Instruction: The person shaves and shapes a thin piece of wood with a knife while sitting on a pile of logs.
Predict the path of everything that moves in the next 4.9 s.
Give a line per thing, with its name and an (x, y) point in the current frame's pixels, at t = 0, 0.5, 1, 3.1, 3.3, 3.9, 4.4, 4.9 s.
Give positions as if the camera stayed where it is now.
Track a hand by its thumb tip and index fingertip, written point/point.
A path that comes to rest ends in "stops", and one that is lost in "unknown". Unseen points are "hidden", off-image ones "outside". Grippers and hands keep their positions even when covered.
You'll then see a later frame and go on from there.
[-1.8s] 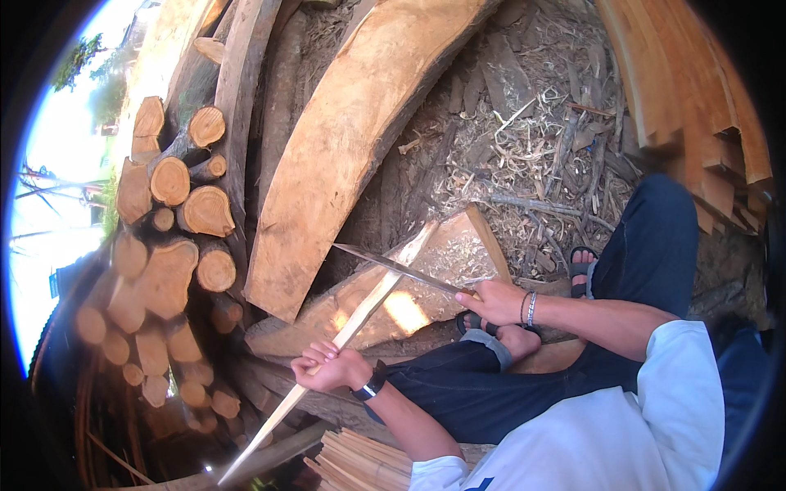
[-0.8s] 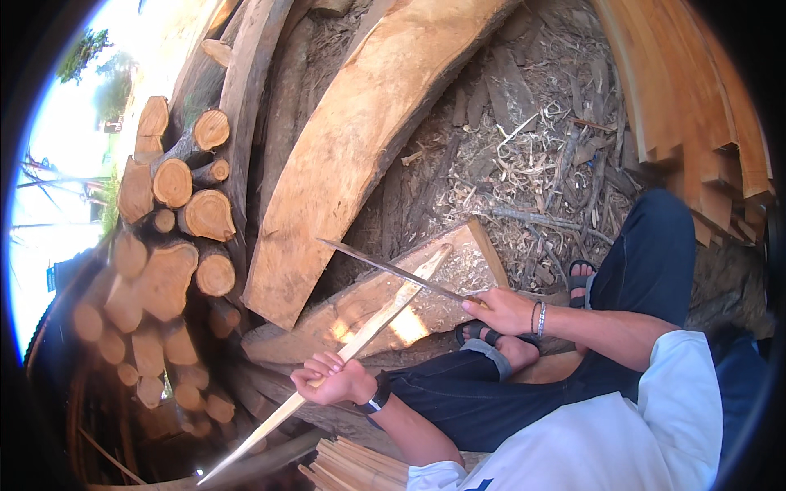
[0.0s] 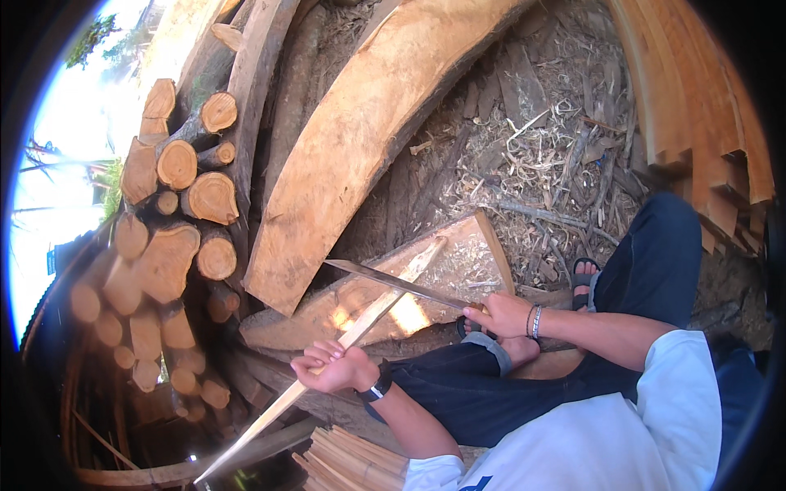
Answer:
machete with wooden handle: (411, 288) (421, 281) (436, 268) (410, 292) (434, 274) (407, 298) (400, 302) (429, 277)
right hand: (465, 308)/(488, 326) (464, 308)/(488, 324) (472, 299)/(499, 311) (466, 314)/(493, 322) (472, 304)/(499, 320) (464, 319)/(490, 326) stops

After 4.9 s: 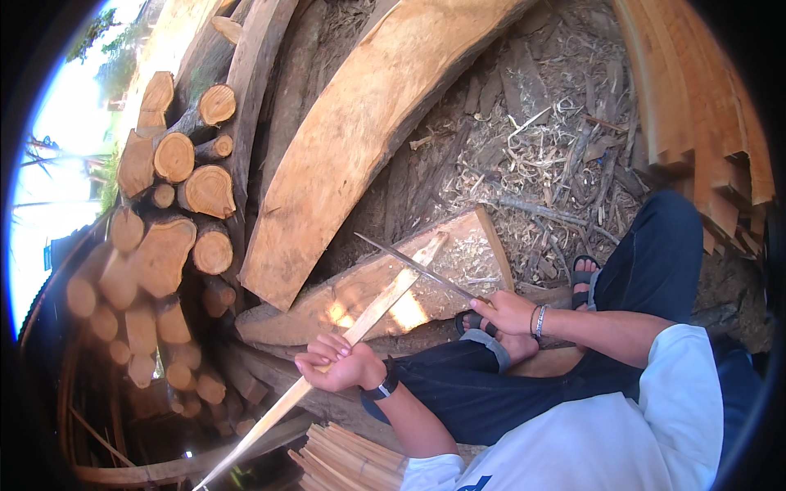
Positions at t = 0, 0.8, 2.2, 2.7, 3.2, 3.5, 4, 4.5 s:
machete with wooden handle: (429, 273) (423, 279) (447, 259) (430, 276) (443, 260) (437, 266) (443, 262) (423, 283)
left hand: (293, 365)/(323, 365) (292, 364)/(322, 365) (307, 363)/(323, 366) (292, 364)/(315, 368) (293, 363)/(316, 366) (292, 363)/(315, 368) (290, 367)/(315, 373) (288, 369)/(313, 377)
right hand: (470, 303)/(490, 323) (471, 305)/(498, 319) (482, 289)/(509, 303) (478, 295)/(507, 307) (482, 287)/(510, 300) (483, 287)/(511, 300) (484, 289)/(511, 300) (472, 308)/(497, 320)

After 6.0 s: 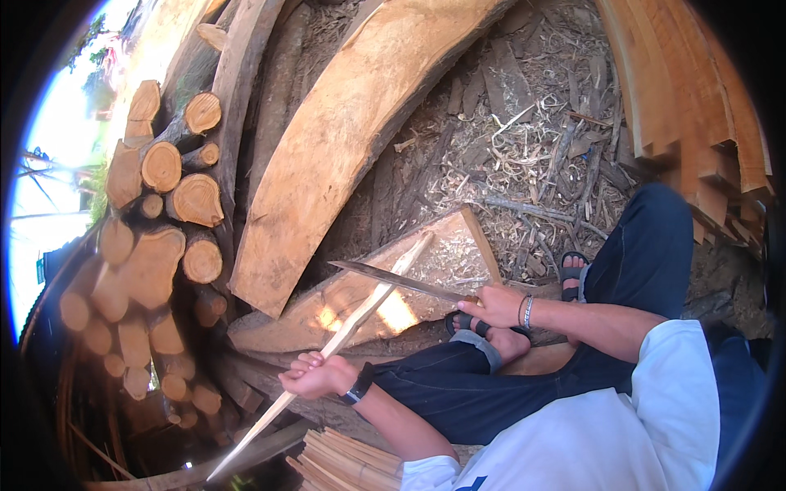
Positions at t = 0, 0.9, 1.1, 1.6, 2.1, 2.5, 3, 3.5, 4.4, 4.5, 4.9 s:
machete with wooden handle: (411, 284) (412, 280) (429, 264) (437, 265) (420, 273) (425, 268) (421, 277) (424, 274) (419, 278) (408, 293) (398, 297)
right hand: (461, 304)/(491, 315) (462, 300)/(489, 312) (469, 292)/(494, 304) (474, 290)/(500, 302) (469, 292)/(495, 306) (468, 295)/(496, 308) (470, 296)/(497, 307) (469, 298)/(498, 307) (467, 304)/(495, 313) (460, 317)/(488, 323) (457, 314)/(483, 317)

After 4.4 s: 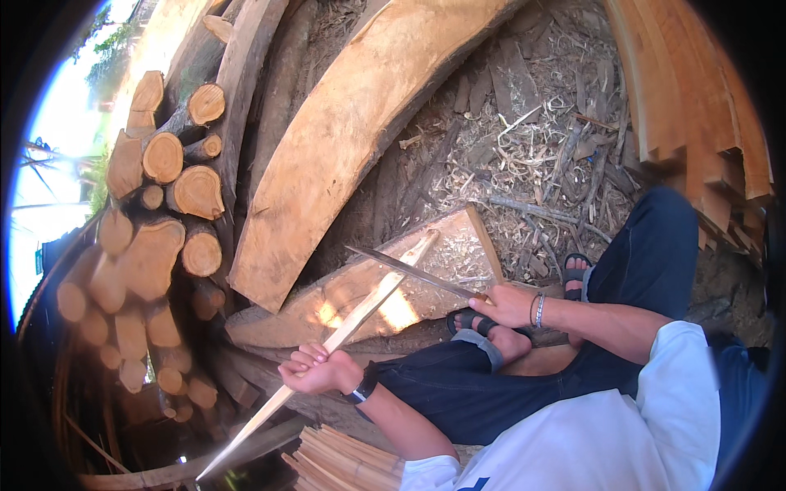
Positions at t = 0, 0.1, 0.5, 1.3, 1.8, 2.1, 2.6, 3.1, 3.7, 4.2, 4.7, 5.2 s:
tapered pale wooden stick: (327, 349) (327, 349) (325, 350) (317, 362) (308, 360) (299, 356) (274, 280) (354, 275) (392, 268) (393, 241) (391, 234) (387, 231)
machete with wooden handle: (422, 275) (411, 289) (401, 294) (465, 248) (474, 248) (463, 246) (426, 185) (420, 248) (421, 208) (430, 203) stops
left hand: (278, 368)/(303, 373) (278, 370)/(304, 375) (278, 369)/(304, 371) (263, 407)/(292, 388) (264, 410)/(289, 383) (309, 325)/(320, 319) (299, 259)/(321, 271) (314, 244)/(339, 258) (330, 252)/(352, 240) (393, 266)/(360, 221) (398, 259)/(356, 221) (397, 257)/(360, 221)
right hand: (470, 303)/(497, 312) (463, 315)/(491, 322) (461, 312)/(485, 316) (511, 284)/(523, 274) (513, 281)/(518, 283) (495, 287)/(510, 288) (481, 268)/(489, 249) (500, 323)/(500, 305) (502, 319)/(500, 301) (517, 306)/(500, 289) (520, 298)/(502, 287) (518, 297)/(499, 289)

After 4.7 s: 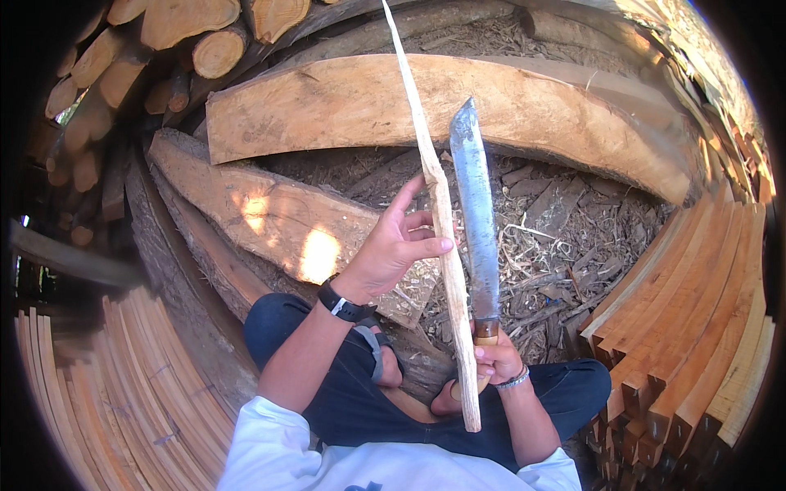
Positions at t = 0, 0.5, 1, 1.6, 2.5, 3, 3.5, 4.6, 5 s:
tapered pale wooden stick: (441, 217) (441, 213) (440, 210) (446, 204) (422, 184) (285, 117) (264, 172) (255, 197) (243, 199)
machete with wooden handle: (479, 231) (478, 231) (479, 232) (502, 225) (497, 221) (481, 224) (470, 233) (446, 238) (433, 266)
left hand: (448, 244)/(427, 179) (450, 242)/(429, 182) (446, 248)/(443, 190) (463, 289)/(437, 185) (436, 226)/(418, 183) (386, 195)/(369, 181) (276, 162)/(300, 194) (183, 196)/(247, 186) (194, 198)/(261, 200)
right hand: (477, 350)/(464, 330) (475, 348)/(460, 330) (472, 349)/(463, 326) (467, 344)/(471, 327) (466, 327)/(464, 317) (458, 323)/(460, 317) (453, 324)/(457, 320) (441, 305)/(439, 320) (436, 324)/(437, 331)

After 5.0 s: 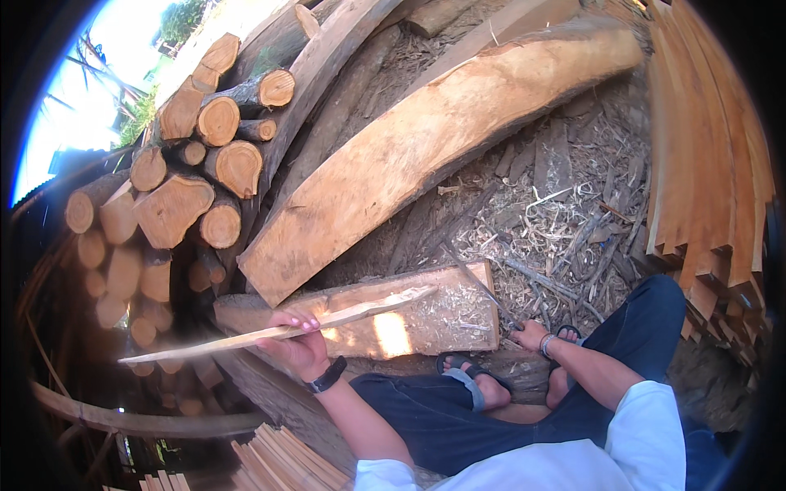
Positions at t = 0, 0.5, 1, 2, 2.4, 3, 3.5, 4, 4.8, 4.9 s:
tapered pale wooden stick: (285, 331) (292, 350) (368, 380) (392, 379) (389, 377) stops
machete with wooden handle: (481, 287) (432, 289) (420, 326) (412, 331) (430, 318) (386, 326) (402, 339) (391, 346) (415, 333) (421, 325)
left hand: (255, 345)/(297, 326) (261, 378)/(313, 359) (322, 465)/(353, 424) (382, 438)/(378, 436) (374, 437)/(370, 437) (369, 438)/(365, 438) stops
right hand: (512, 333)/(518, 337) (478, 327)/(488, 351) (470, 348)/(474, 360) (462, 353)/(479, 363) (469, 344)/(483, 355) (454, 352)/(471, 363) (459, 360)/(477, 367) (463, 363)/(481, 369) (469, 354)/(487, 365) (470, 351)/(487, 362)

